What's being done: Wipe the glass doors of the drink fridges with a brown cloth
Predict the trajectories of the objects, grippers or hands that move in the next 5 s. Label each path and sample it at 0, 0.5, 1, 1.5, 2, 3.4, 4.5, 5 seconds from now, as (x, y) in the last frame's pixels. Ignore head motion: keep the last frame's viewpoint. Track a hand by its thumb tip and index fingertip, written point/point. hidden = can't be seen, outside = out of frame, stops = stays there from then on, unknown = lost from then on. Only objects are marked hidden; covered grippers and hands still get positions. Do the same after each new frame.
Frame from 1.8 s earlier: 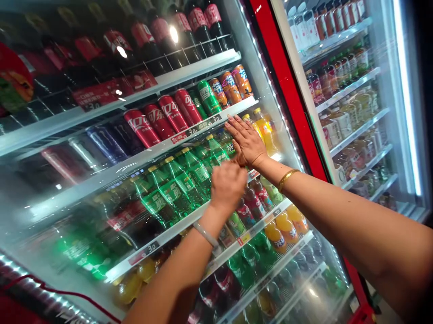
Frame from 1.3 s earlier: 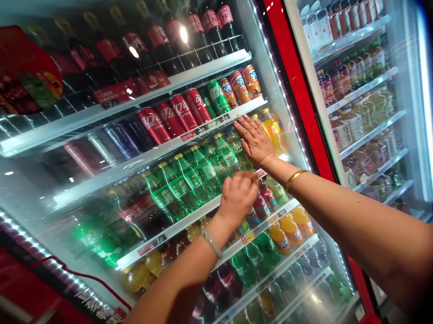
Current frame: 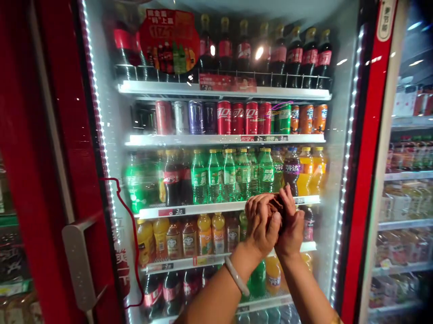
brown cloth: (276, 204) (221, 192) (208, 208) (209, 216) hidden (153, 244) (199, 255) (225, 256)
left hand: (275, 214)/(275, 198) (214, 220)/(209, 199) (195, 227)/(194, 205) (197, 226)/(193, 207) (190, 228)/(190, 210) (135, 274)/(137, 248) (181, 272)/(180, 253) (207, 263)/(211, 244)
right hand: (292, 217)/(282, 192) (223, 196)/(225, 184) (207, 215)/(202, 205) (207, 228)/(200, 222) unknown

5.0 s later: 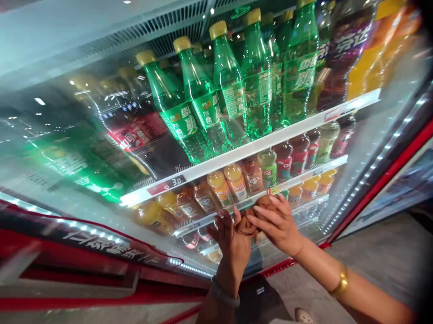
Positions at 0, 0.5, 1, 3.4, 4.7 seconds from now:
brown cloth: (258, 214) (294, 209) (290, 208) (350, 184) (365, 172)
left hand: (236, 224)/(235, 207) (253, 212)/(254, 199) (260, 214)/(252, 200) (311, 193)/(313, 178) (342, 188)/(346, 173)
right hand: (261, 216)/(251, 216) (289, 207)/(282, 212) (280, 214)/(274, 211) (349, 183)/(352, 176) (357, 176)/(362, 166)

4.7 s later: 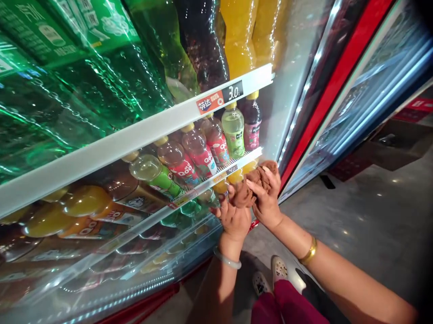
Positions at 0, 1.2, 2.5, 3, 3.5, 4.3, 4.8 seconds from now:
brown cloth: (254, 184) (266, 182) (249, 201) (255, 201) (254, 190) hidden hidden
left hand: (240, 199)/(239, 185) (245, 195)/(244, 183) (237, 210)/(234, 197) (239, 208)/(238, 193) (227, 215)/(228, 198) (213, 230)/(211, 213) (215, 228)/(209, 216)
right hand: (249, 187)/(248, 179) (256, 186)/(257, 180) (245, 203)/(240, 201) (258, 201)/(248, 204) (253, 197)/(248, 198) unknown

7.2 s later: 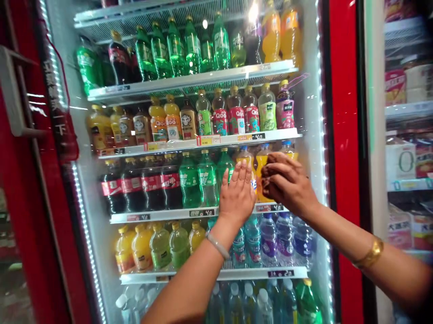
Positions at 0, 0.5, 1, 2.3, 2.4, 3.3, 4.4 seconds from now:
brown cloth: (274, 177) (297, 186) (278, 186) (240, 198) (228, 186) (208, 196) (202, 184)
left hand: (251, 186)/(250, 165) (254, 183)/(252, 161) (253, 183)/(251, 161) (212, 187)/(210, 167) (207, 187)/(207, 168) (187, 195)/(185, 176) (175, 202)/(174, 183)
right hand: (267, 187)/(264, 186) (281, 185)/(279, 179) (269, 187)/(265, 182) (225, 201)/(224, 199) (213, 197)/(214, 193) (195, 213)/(194, 210) (186, 198)/(189, 192)

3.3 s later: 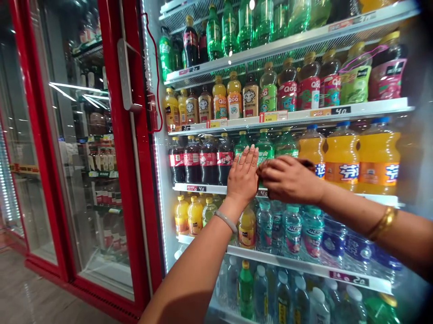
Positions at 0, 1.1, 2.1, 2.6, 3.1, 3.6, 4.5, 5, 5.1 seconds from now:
brown cloth: (284, 172) (279, 158) (270, 153) (253, 161) (250, 162) (238, 168) (219, 163) (202, 169) (199, 177)
left hand: (256, 170)/(258, 149) (242, 176)/(244, 156) (231, 174)/(232, 156) (220, 174)/(213, 156) (216, 179)/(215, 162) (207, 178)/(205, 161) (199, 186)/(194, 169) (185, 182)/(183, 167) (183, 183)/(183, 167)
right hand: (267, 188)/(266, 184) (258, 171)/(260, 167) (249, 165)/(253, 159) (231, 174)/(234, 168) (230, 175)/(232, 170) (217, 181)/(220, 177) (207, 175)/(206, 170) (195, 179)/(192, 172) (191, 189)/(187, 184)

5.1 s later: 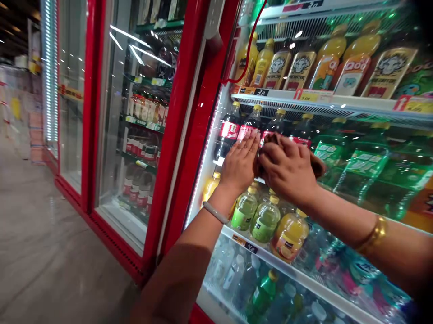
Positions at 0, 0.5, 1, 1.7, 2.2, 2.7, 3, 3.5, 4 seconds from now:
brown cloth: (288, 155) (261, 171) (240, 178) (313, 196) (378, 211) outside outside outside outside
left hand: (256, 155)/(260, 135) (233, 151)/(236, 132) (218, 166)/(220, 150) (254, 197)/(251, 177) (313, 209)/(307, 185) (368, 238)/(374, 213) (380, 239)/(389, 213) outside outside
right hand: (266, 167)/(261, 159) (241, 180)/(236, 175) (221, 189)/(216, 183) (284, 202)/(279, 193) (341, 215)/(330, 204) (414, 242)/(404, 230) outside outside outside

